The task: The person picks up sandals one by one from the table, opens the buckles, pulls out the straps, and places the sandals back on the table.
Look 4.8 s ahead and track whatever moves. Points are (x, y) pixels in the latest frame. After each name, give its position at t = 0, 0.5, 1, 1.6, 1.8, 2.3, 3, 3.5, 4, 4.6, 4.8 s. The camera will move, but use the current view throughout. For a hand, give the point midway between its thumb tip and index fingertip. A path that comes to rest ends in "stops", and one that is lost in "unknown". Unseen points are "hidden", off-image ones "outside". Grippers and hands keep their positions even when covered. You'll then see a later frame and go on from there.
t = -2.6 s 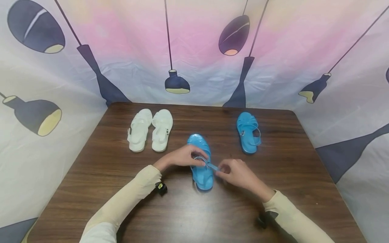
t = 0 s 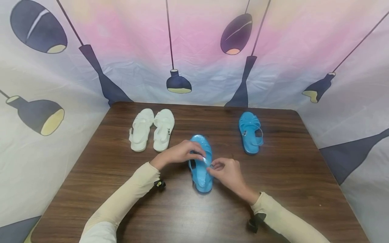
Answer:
blue plastic sandal: (201, 163) (201, 164) (201, 164) (201, 164) (201, 163) (201, 163) (200, 163) (201, 163) (203, 161) (218, 145) (227, 138)
left hand: (200, 160) (198, 157) (202, 163) (201, 162) (199, 157) (204, 159) (185, 160) (191, 172) (195, 169) (209, 153) (217, 146)
right hand: (204, 168) (204, 169) (204, 168) (204, 168) (205, 169) (204, 167) (203, 168) (201, 171) (206, 166) (224, 151) (234, 144)

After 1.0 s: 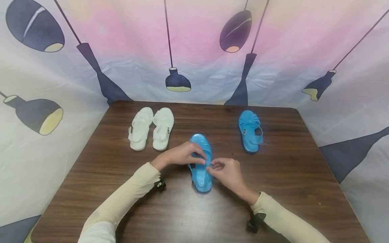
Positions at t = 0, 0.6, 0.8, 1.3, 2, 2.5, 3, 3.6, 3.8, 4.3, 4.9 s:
blue plastic sandal: (201, 163) (201, 162) (201, 162) (201, 162) (200, 162) (200, 162) (202, 160) (218, 144) (227, 137) (256, 123) (277, 124)
left hand: (201, 162) (200, 161) (199, 156) (204, 158) (184, 159) (190, 171) (194, 168) (208, 152) (217, 145) (234, 138) (240, 141)
right hand: (204, 167) (204, 167) (204, 168) (204, 166) (202, 167) (201, 170) (206, 165) (224, 149) (233, 143) (265, 128) (285, 129)

